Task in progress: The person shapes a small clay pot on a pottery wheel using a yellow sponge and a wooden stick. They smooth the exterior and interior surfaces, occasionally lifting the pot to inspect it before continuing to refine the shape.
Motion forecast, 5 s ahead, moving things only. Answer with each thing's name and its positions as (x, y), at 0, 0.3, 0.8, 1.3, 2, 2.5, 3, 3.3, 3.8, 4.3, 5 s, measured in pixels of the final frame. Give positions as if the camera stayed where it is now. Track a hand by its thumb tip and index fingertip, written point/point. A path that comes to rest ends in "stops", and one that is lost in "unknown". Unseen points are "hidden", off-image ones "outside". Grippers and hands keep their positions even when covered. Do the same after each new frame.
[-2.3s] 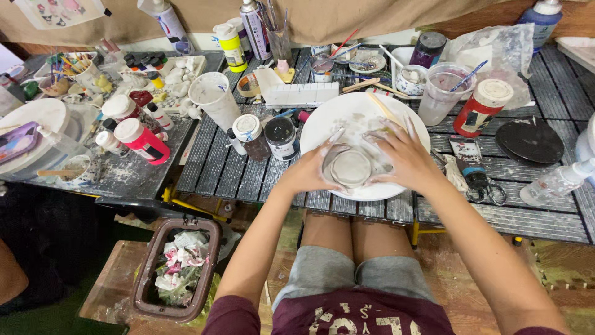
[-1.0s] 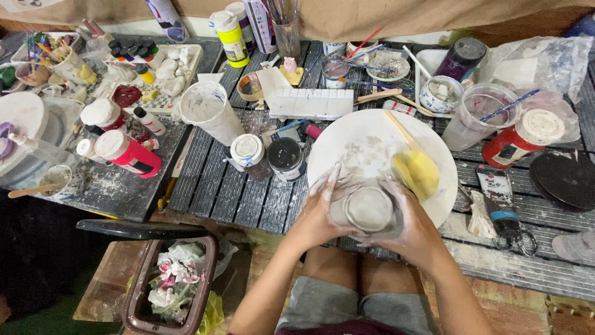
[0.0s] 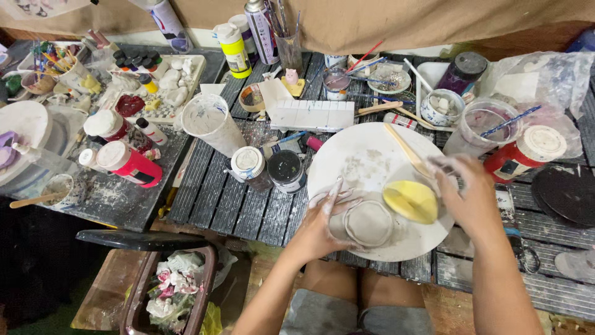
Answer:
wooden sculpting stick: (407, 151) (409, 152) (427, 192) (397, 198) (393, 201) (399, 199) (403, 209) (427, 208) (457, 217) (462, 230) (401, 194)
left hand: (358, 248)/(338, 175) (358, 246)/(338, 177) (353, 249)/(335, 175) (353, 249)/(335, 175) (353, 248)/(335, 176) (353, 248)/(336, 179) (363, 252)/(340, 185) (368, 253)/(336, 186) (377, 253)/(351, 196) (377, 253)/(333, 189) (377, 253)/(331, 188)
right hand: (432, 174)/(429, 160) (407, 165)/(419, 148) (416, 202)/(410, 193) (392, 208)/(383, 199) (390, 208)/(381, 199) (397, 207)/(388, 197) (397, 216)/(390, 203) (408, 212)/(410, 204) (453, 224)/(472, 213) (448, 227)/(444, 207) (390, 199)/(390, 195)

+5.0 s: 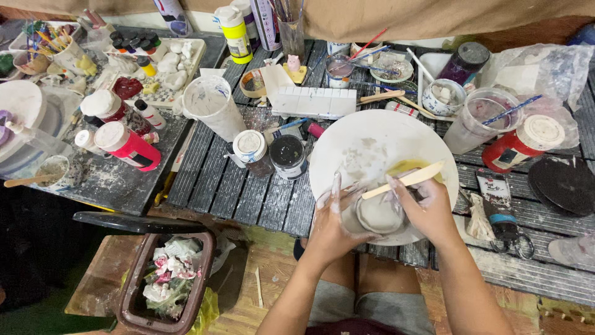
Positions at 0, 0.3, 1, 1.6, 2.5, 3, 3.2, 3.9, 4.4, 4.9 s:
small gray clay pot: (376, 212) (377, 212) (377, 211) (379, 211) (381, 211) (381, 211) (381, 212) (397, 211) (401, 213) (410, 208)
wooden sculpting stick: (403, 181) (411, 177) (431, 171) (434, 203) (492, 207) (419, 190) (411, 190) (437, 198) (429, 199) (466, 197)
left hand: (379, 237)/(335, 173) (379, 237)/(335, 175) (378, 237)/(334, 173) (376, 238)/(365, 166) (379, 243)/(375, 166) (379, 241)/(371, 166) (381, 241)/(373, 166) (405, 242)/(379, 172) (410, 246)/(389, 171) (402, 199)/(392, 164)
right hand: (394, 185)/(393, 181) (398, 180)/(398, 175) (416, 169)/(417, 167) (427, 205)/(424, 200) (477, 204)/(472, 200) (411, 196)/(408, 188) (407, 196)/(401, 188) (430, 202)/(432, 194) (424, 204)/(424, 194) (454, 198)/(456, 192)

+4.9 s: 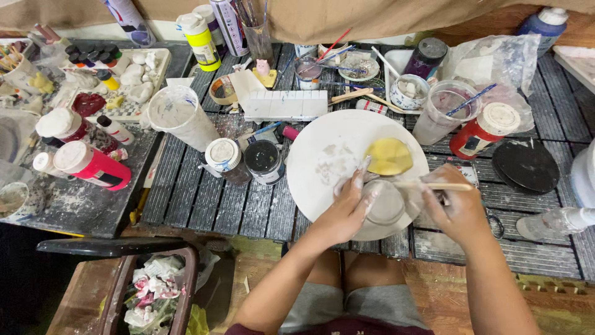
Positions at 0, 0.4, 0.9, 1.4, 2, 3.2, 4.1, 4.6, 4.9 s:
small gray clay pot: (382, 202) (393, 196) (394, 196) (394, 195) (398, 189) stops
wooden sculpting stick: (432, 186) (427, 183) (425, 183) (423, 183) (447, 174) (441, 180) (438, 168) (431, 173) (424, 176)
left hand: (374, 193)/(362, 160) (383, 173)/(384, 149) (385, 167)/(382, 145) (384, 167)/(379, 144) (391, 163)/(384, 143) (407, 153)/(407, 149) (413, 148)/(414, 155) (413, 146)/(411, 149) (411, 148)/(415, 153)
right hand: (422, 188)/(424, 182) (420, 187)/(421, 182) (417, 187)/(418, 179) (416, 188)/(418, 179) (437, 176)/(438, 171) (432, 186)/(436, 179) (421, 173)/(430, 171) (414, 178)/(417, 168) (407, 174)/(414, 170)

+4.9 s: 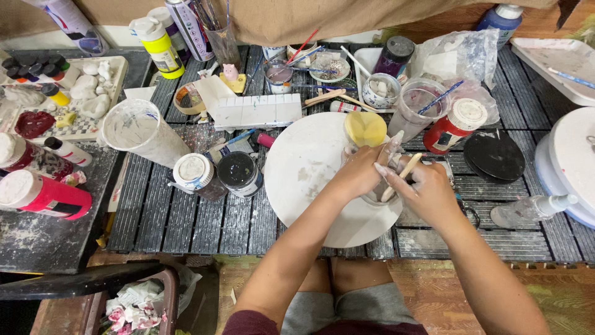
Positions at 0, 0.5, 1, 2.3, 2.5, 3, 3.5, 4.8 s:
small gray clay pot: (379, 185) (357, 211) (318, 207) (321, 216) (322, 215) (322, 215) (323, 216) (326, 224)
wooden sculpting stick: (402, 177) (500, 184) (405, 215) (351, 165) (343, 165) (330, 162) (325, 168) (325, 168)
round yellow sponge: (365, 129) (365, 129) (365, 129) (368, 162) (374, 161) (383, 157) (380, 163) (380, 163)
left hand: (388, 147)/(392, 152) (395, 177)/(399, 180) (316, 247)/(282, 181) (333, 242)/(298, 185) (333, 241)/(302, 187) (332, 243)/(299, 185) (319, 247)/(283, 186) (303, 241)/(290, 202)
right hand: (385, 176)/(392, 171) (521, 160)/(499, 179) (404, 201)/(393, 206) (357, 170)/(347, 157) (349, 172)/(341, 160) (348, 168)/(348, 151) (338, 248)/(346, 188) (334, 251)/(352, 194)

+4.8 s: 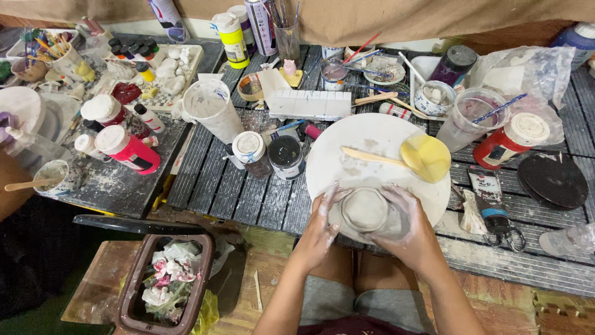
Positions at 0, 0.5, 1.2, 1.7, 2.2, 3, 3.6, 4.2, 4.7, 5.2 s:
small gray clay pot: (364, 212) (364, 212) (389, 213) (423, 204) (390, 203) (381, 193) (386, 196) (394, 197) (401, 199) (425, 181)
left hand: (340, 223)/(332, 187) (336, 218)/(332, 188) (327, 226)/(343, 177) (348, 183)/(374, 160) (352, 179)/(391, 158) (344, 177)/(375, 144) (349, 182)/(381, 150) (362, 180)/(400, 164) (373, 176)/(413, 169) (385, 162)/(429, 136)
right hand: (368, 239)/(395, 188) (369, 244)/(392, 191) (373, 236)/(422, 185) (405, 235)/(463, 161) (378, 236)/(428, 169) (365, 228)/(420, 185) (373, 224)/(395, 165) (379, 224)/(403, 162) (384, 225)/(413, 167) (408, 210)/(445, 153)

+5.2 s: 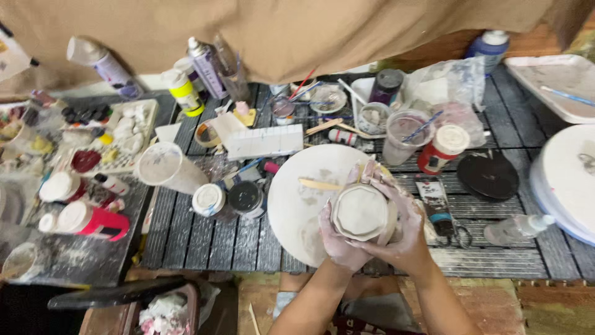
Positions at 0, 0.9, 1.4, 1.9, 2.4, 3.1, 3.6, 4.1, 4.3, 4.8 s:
small gray clay pot: (361, 212) (393, 185) (382, 182) (395, 190) (406, 191) (405, 191) (401, 197) (393, 200) (393, 198) (399, 181)
left hand: (322, 201)/(358, 170) (359, 173)/(384, 150) (349, 167)/(375, 136) (373, 171)/(399, 137) (387, 176)/(398, 151) (403, 232)/(398, 144) (403, 234)/(401, 158) (397, 235)/(407, 168) (393, 235)/(404, 163) (364, 188)/(372, 161)
right hand: (352, 241)/(373, 183) (386, 212)/(428, 159) (406, 202)/(438, 158) (449, 196)/(405, 170) (462, 195)/(409, 170) (466, 179)/(405, 160) (458, 177)/(401, 168) (448, 177)/(390, 172) (448, 177)/(392, 168) (447, 181)/(402, 161)

